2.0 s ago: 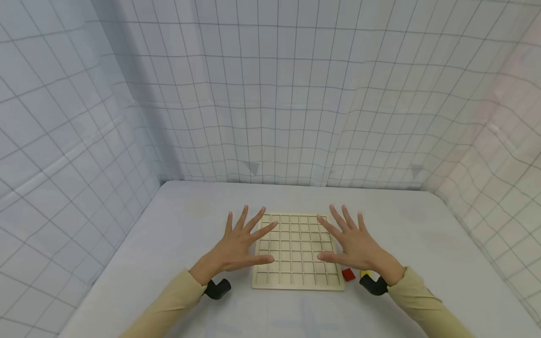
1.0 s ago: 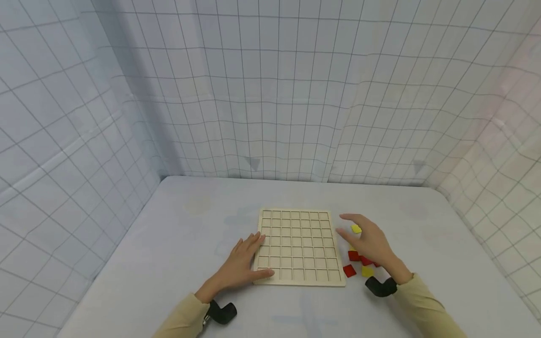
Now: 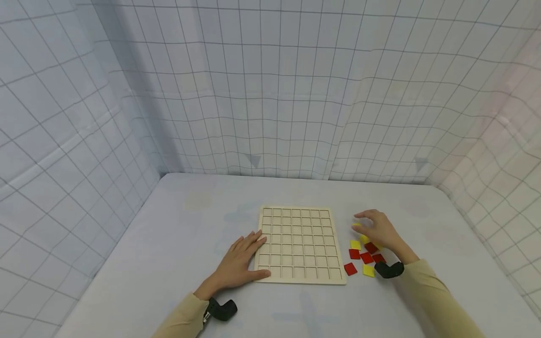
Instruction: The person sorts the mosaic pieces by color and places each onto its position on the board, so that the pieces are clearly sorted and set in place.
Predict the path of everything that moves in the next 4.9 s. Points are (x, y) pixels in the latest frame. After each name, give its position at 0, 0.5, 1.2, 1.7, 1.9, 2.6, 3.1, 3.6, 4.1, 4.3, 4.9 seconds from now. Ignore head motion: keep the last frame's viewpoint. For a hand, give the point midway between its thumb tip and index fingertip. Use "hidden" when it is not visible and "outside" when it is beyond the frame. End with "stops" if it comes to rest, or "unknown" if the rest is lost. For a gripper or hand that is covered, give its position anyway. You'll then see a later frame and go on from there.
yellow square mosaic tile: (357, 225) (357, 225) (357, 226) (357, 226) (357, 227) (356, 225) (355, 225) (354, 224) (352, 223) (350, 222) (335, 216)
right hand: (345, 223) (348, 224) (349, 228) (348, 227) (348, 228) (348, 228) (348, 227) (348, 227) (345, 224) (342, 223) (327, 217)

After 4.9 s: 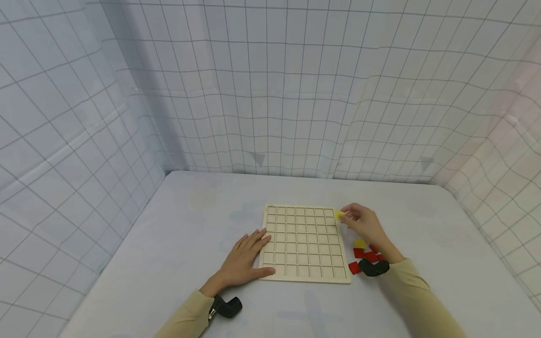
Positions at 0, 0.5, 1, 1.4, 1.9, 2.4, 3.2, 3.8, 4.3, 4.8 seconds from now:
yellow square mosaic tile: (339, 215) (326, 214) (313, 215) (306, 218) (299, 220) (295, 223) (291, 226) stops
right hand: (331, 215) (317, 214) (307, 216) (300, 218) (293, 221) (290, 221) (286, 224) stops

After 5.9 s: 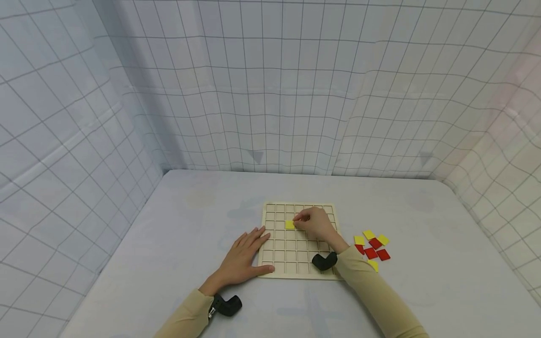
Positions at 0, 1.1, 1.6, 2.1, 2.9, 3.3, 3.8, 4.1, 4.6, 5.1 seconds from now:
right hand: (285, 222) (297, 225) (315, 226) (335, 230) (346, 237) stops

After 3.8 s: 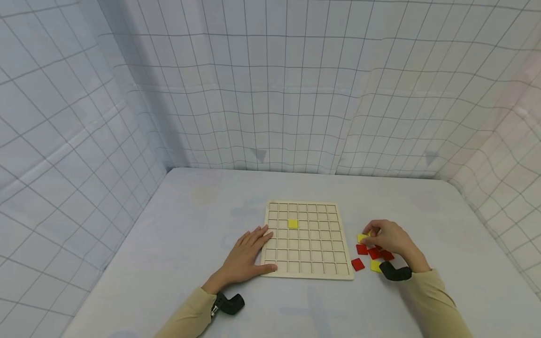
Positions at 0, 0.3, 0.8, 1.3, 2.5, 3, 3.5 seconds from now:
yellow square mosaic tile: (362, 238) (361, 238) (360, 236) (359, 236) (359, 235) (358, 231) (349, 226)
right hand: (354, 240) (352, 239) (352, 239) (352, 238) (353, 235) (350, 230) (342, 225)

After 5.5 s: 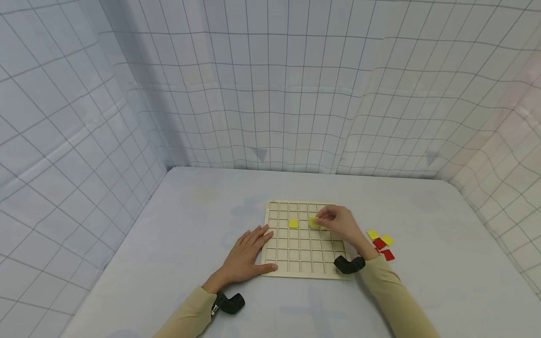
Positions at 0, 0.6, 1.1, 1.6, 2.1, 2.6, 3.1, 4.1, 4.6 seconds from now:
yellow square mosaic tile: (314, 223) (308, 223) (305, 223) stops
right hand: (307, 220) (301, 220) (298, 221) (297, 221) (296, 222) (297, 221) (296, 221) (302, 223) (313, 226)

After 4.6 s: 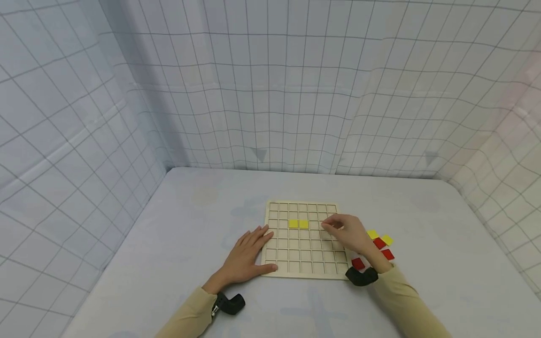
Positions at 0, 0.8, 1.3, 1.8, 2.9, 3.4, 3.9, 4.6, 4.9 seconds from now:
right hand: (313, 226) (345, 224) (356, 230) (362, 235) (362, 234) (361, 232) stops

